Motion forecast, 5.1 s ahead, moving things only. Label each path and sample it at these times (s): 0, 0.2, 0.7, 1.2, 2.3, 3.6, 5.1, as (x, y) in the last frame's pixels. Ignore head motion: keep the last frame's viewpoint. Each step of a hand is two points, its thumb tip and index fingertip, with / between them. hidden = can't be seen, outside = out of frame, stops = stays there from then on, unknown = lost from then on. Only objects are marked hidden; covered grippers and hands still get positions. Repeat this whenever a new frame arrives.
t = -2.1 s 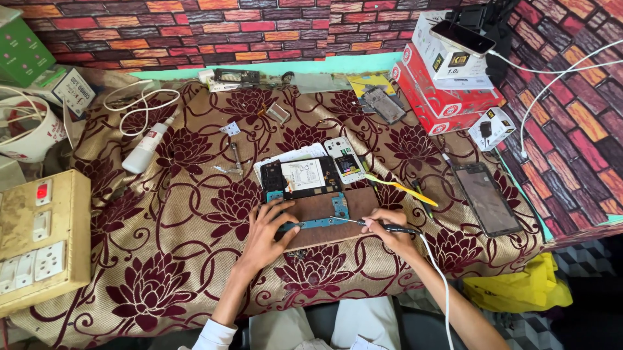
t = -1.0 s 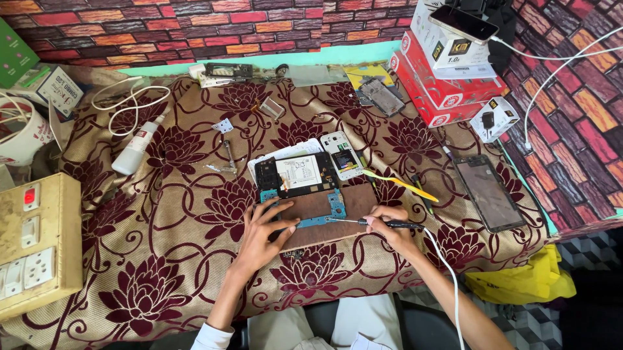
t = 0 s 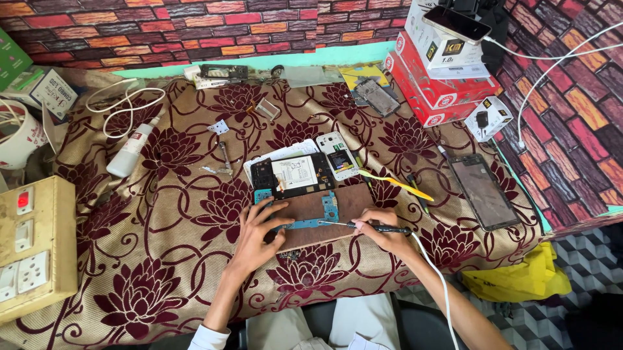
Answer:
black soldering iron with white cord: (379, 227) (376, 226) (365, 206) (371, 202) stops
right hand: (357, 225)/(356, 229) (355, 226)/(354, 228) (344, 211)/(345, 215) (353, 208)/(353, 211) stops

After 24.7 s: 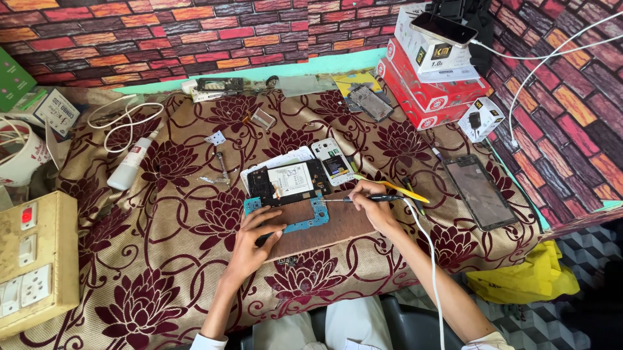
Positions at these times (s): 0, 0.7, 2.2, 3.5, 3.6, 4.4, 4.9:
right hand: (352, 197)/(353, 201) (344, 201)/(345, 204) (346, 199)/(346, 203) (346, 200)/(347, 204) (346, 199)/(347, 204) (342, 203)/(343, 203) (342, 204)/(341, 201)

